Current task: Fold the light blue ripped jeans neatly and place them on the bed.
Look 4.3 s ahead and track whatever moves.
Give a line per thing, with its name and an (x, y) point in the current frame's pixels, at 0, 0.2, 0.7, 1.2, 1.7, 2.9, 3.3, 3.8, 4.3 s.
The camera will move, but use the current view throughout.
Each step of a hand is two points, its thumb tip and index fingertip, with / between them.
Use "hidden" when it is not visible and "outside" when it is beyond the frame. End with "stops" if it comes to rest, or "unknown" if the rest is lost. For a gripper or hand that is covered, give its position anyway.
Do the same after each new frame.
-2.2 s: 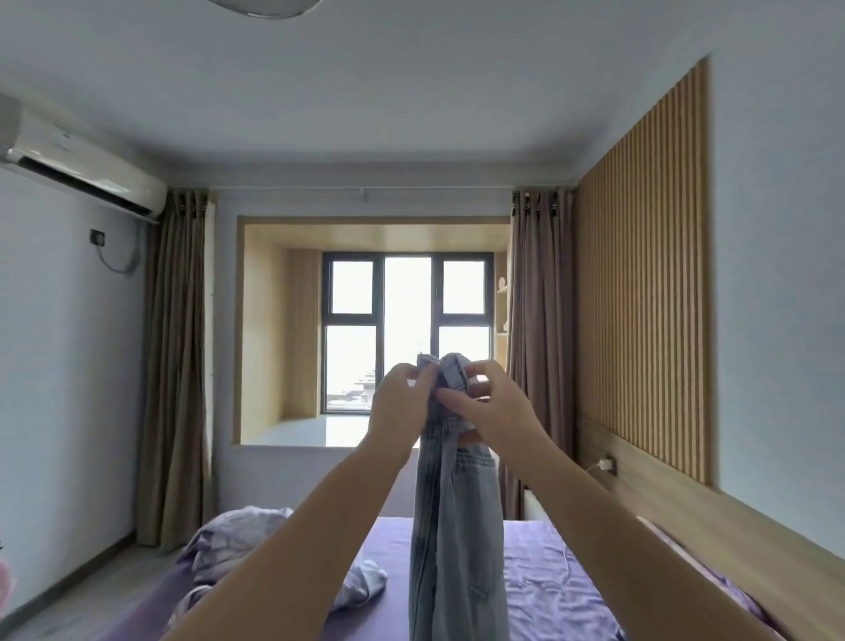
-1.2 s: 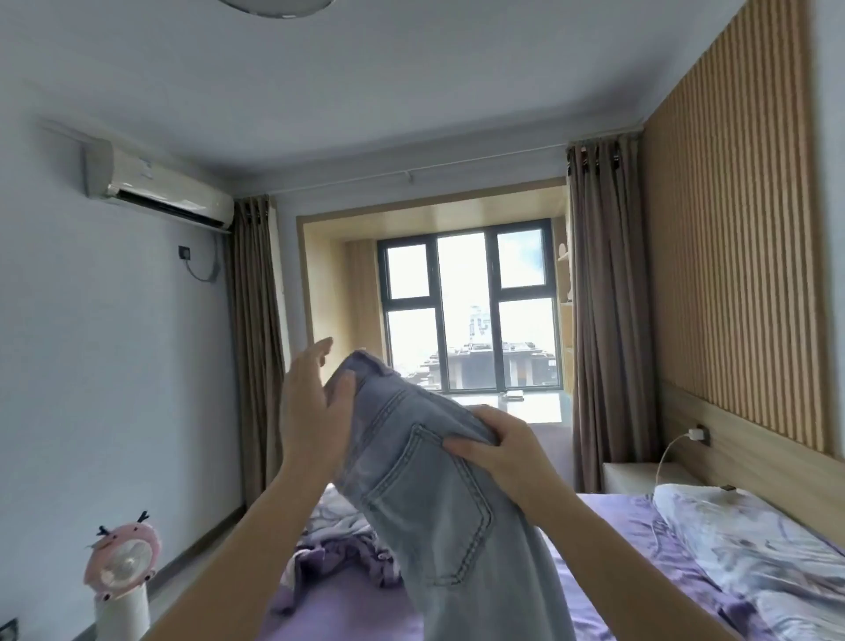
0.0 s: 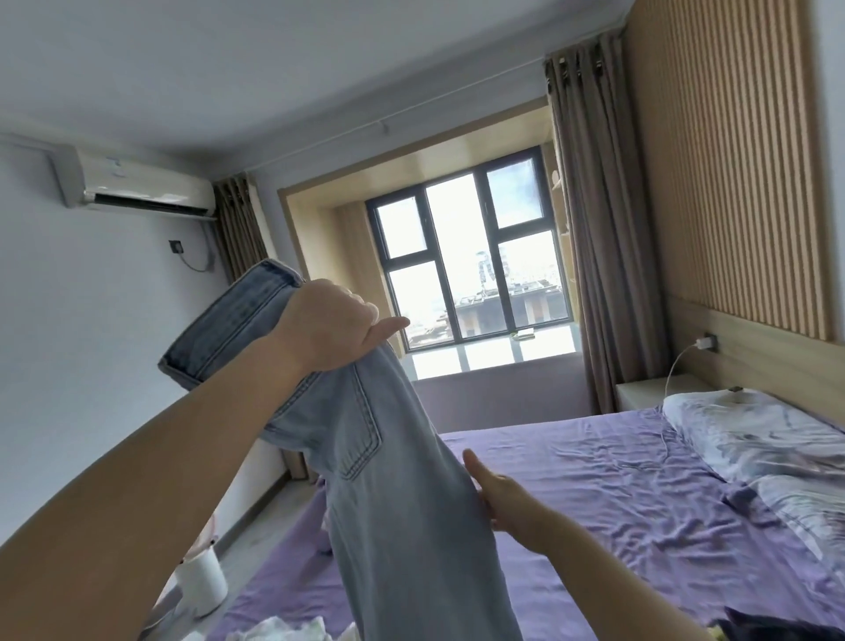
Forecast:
light blue jeans: (403, 509) (395, 519) (418, 472) (490, 511) outside outside outside outside outside
left hand: (405, 312)/(344, 331) (384, 337)/(325, 350) (345, 297)/(284, 314) (400, 341)/(340, 365) (364, 483)/(314, 515) outside outside outside outside
right hand: (462, 444)/(454, 459) (457, 435)/(430, 456) (457, 380)/(461, 357) (539, 402)/(557, 407) (482, 525)/(500, 529) outside outside outside outside

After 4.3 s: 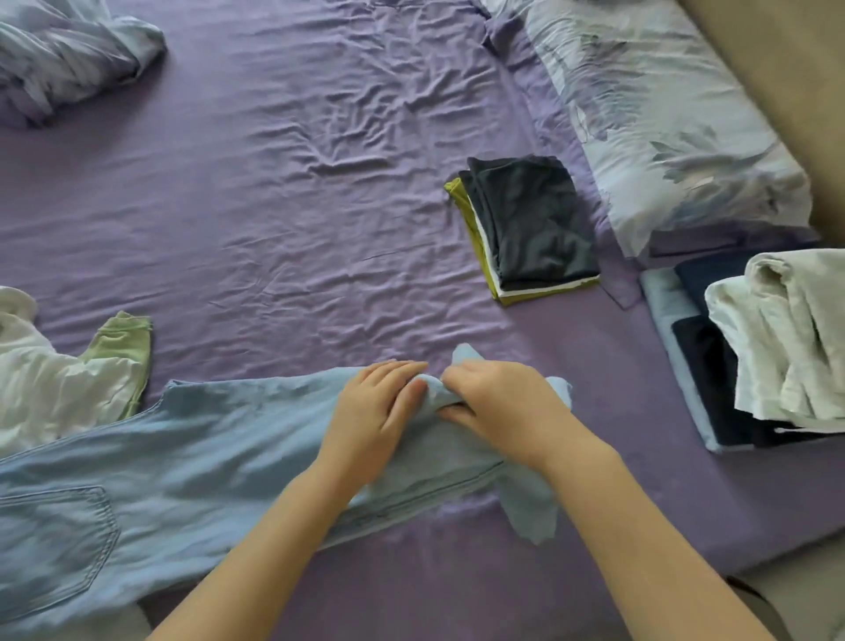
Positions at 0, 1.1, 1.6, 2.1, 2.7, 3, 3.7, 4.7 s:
light blue jeans: (251, 469) (357, 438) (370, 422) (278, 483) (246, 447) (259, 429) (425, 406) (414, 395)
left hand: (420, 376)/(426, 362) (537, 373)/(535, 357) (556, 322)/(542, 342) (360, 413)/(360, 408) (372, 381)/(372, 370) (413, 387)/(412, 362) (496, 337)/(491, 334) (518, 336)/(508, 325)
right hand: (436, 399)/(458, 393) (576, 371)/(596, 350) (608, 392)/(617, 393) (406, 459)/(407, 435) (431, 383)/(434, 354) (432, 358)/(442, 355) (583, 325)/(584, 307) (629, 400)/(632, 411)

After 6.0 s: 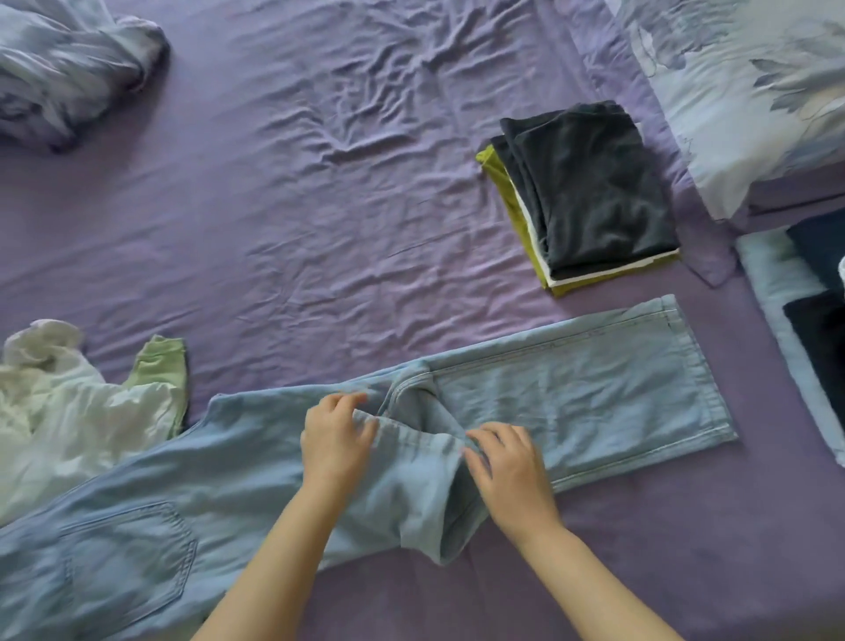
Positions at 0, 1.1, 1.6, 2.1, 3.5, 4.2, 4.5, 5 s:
light blue jeans: (363, 476) (482, 433) (479, 435) (413, 455) (348, 463) (368, 435) (367, 433) (365, 441)
left hand: (373, 420)/(365, 399) (665, 302)/(672, 301) (625, 318)/(596, 301) (427, 367)/(401, 382) (234, 400)/(221, 369) (341, 536)/(344, 510) (339, 522)/(343, 520) (471, 492)/(477, 476)
right hand: (461, 452)/(465, 435) (743, 394)/(761, 399) (699, 383)/(713, 351) (502, 354)/(493, 331) (346, 387)/(341, 349) (398, 527)/(398, 517) (407, 500)/(409, 497) (566, 478)/(551, 452)

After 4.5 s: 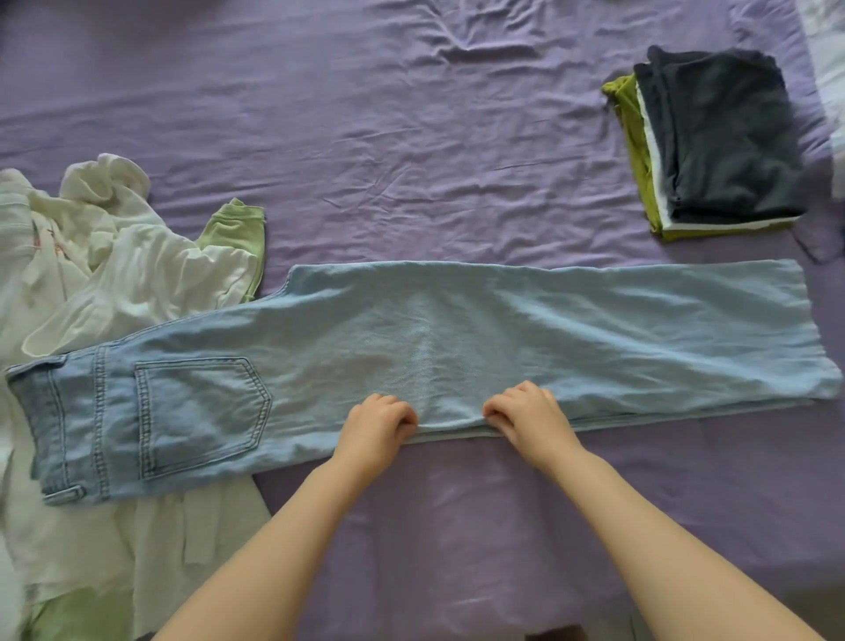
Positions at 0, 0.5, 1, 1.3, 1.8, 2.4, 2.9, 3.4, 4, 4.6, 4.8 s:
light blue jeans: (416, 354) (415, 361) (420, 357) (423, 358) (441, 352) (421, 353) (425, 350) (425, 350) (409, 348) (398, 346) (394, 350)
left hand: (414, 417)/(414, 418) (556, 409)/(558, 397) (605, 408)/(603, 407) (667, 401)/(677, 388) (695, 401)/(695, 378) (637, 422)/(632, 394) (408, 431)/(401, 405) (120, 438)/(131, 416) (78, 429)/(53, 446) (70, 431)/(66, 436) (63, 407)/(39, 420)
right hand: (487, 407)/(485, 407) (645, 413)/(632, 388) (722, 390)/(712, 384) (802, 375)/(819, 375) (794, 354)/(794, 354) (784, 391)/(783, 356) (493, 408)/(482, 395) (224, 433)/(221, 415) (126, 450)/(120, 415) (112, 439)/(126, 384) (134, 421)/(141, 368)

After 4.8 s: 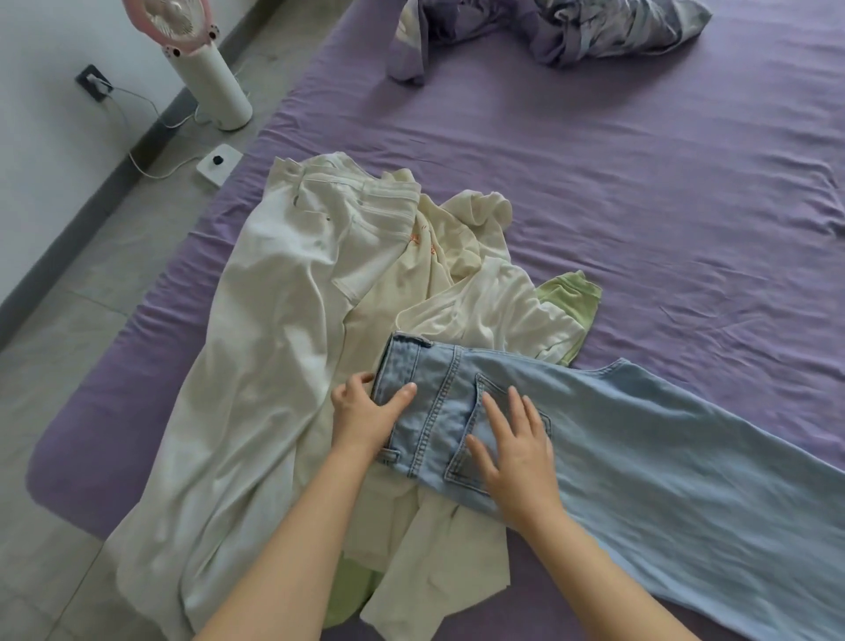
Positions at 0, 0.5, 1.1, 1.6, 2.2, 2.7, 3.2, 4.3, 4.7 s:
light blue jeans: (634, 469) (650, 473) (766, 552) (820, 583) (831, 587) (824, 582) outside outside outside
left hand: (412, 388)/(371, 380) (400, 337)/(388, 337) (656, 439)/(631, 417) (688, 519)/(680, 466) (749, 569)/(743, 506) (681, 532)/(679, 468) (659, 498)/(624, 470) outside outside
right hand: (468, 434)/(484, 389) (526, 435)/(553, 395) (681, 445)/(638, 432) (777, 544)/(788, 521) (811, 609)/outside (724, 560)/(763, 512) (746, 562)/(757, 508) outside outside

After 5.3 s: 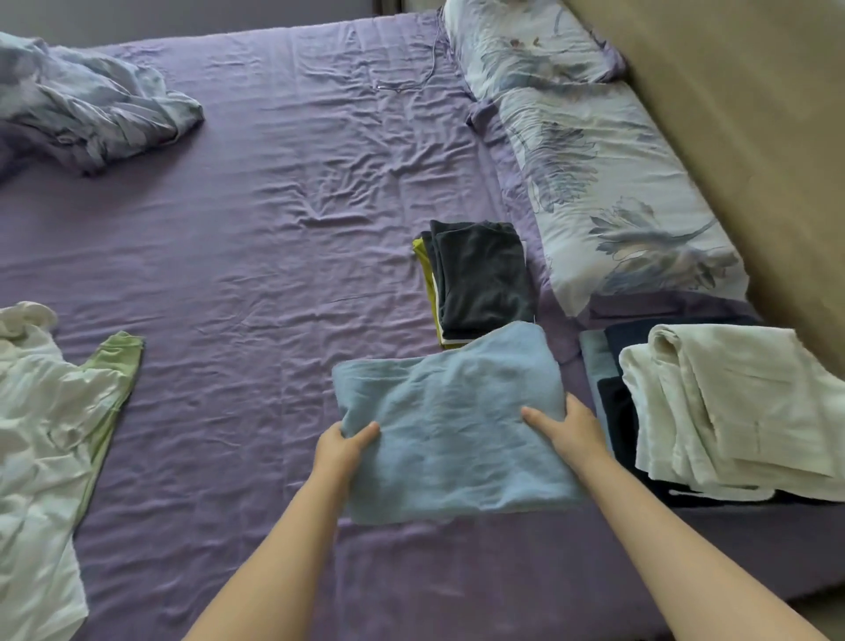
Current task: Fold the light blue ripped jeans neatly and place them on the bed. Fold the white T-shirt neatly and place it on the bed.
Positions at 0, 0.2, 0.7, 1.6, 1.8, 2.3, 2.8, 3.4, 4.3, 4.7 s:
light blue jeans: (456, 430) (477, 406) (682, 392) (772, 390) (755, 397) (762, 398) (762, 398) hidden hidden hidden
left hand: (379, 426)/(371, 426) (383, 405)/(380, 406) (549, 361)/(554, 355) (720, 387)/(715, 319) (713, 417)/(713, 358) (692, 406)/(675, 391) (528, 459)/(505, 446) outside outside outside
right hand: (519, 406)/(535, 401) (570, 390)/(587, 375) outside (833, 402)/(837, 366) (743, 419)/(749, 369) (748, 403)/(740, 370) (574, 425)/(555, 395) outside (19, 498)/(36, 501) outside/(15, 408)

